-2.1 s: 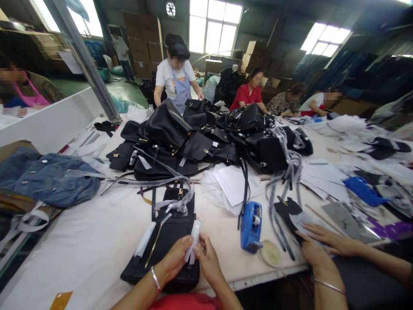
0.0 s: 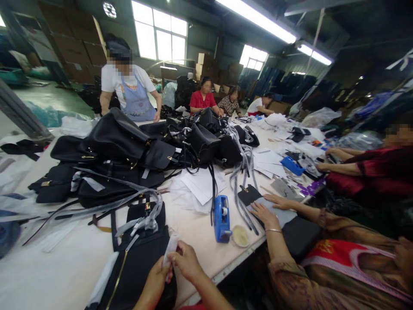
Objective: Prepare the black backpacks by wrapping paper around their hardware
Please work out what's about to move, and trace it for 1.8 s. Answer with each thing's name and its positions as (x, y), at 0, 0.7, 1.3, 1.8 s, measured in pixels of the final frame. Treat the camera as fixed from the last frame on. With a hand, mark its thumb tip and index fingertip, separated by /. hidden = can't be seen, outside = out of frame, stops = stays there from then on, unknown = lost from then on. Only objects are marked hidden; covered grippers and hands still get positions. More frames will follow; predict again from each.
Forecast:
right hand: (173, 252)/(171, 250) (229, 224)/(230, 232) (229, 241)/(229, 247) (172, 256)/(166, 261)

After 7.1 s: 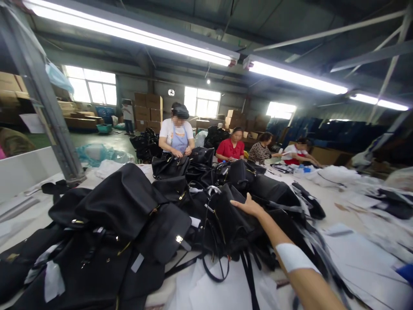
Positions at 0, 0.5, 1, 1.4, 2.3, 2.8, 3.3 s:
black backpack with gold zipper: (232, 220) (223, 226) outside hidden hidden hidden hidden
right hand: (233, 202)/(249, 194) (229, 217)/(230, 211) outside unknown

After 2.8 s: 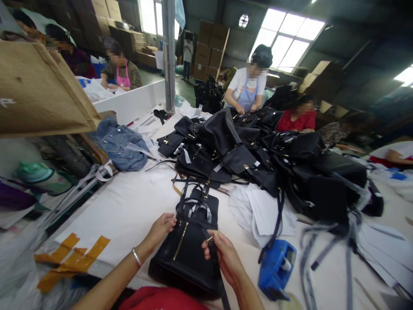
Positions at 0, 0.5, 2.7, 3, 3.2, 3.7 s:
black backpack with gold zipper: (189, 248) (190, 247) (166, 108) stops
black backpack with gold zipper: (219, 132) (219, 132) (219, 141) (203, 151) (190, 185) (197, 233)
left hand: (174, 221)/(175, 216) (175, 234)/(177, 226) unknown
right hand: (216, 233)/(208, 233) (226, 230)/(223, 235) (231, 144)/(232, 141) (227, 159)/(220, 152) (218, 195)/(213, 186) (236, 239)/(226, 237)

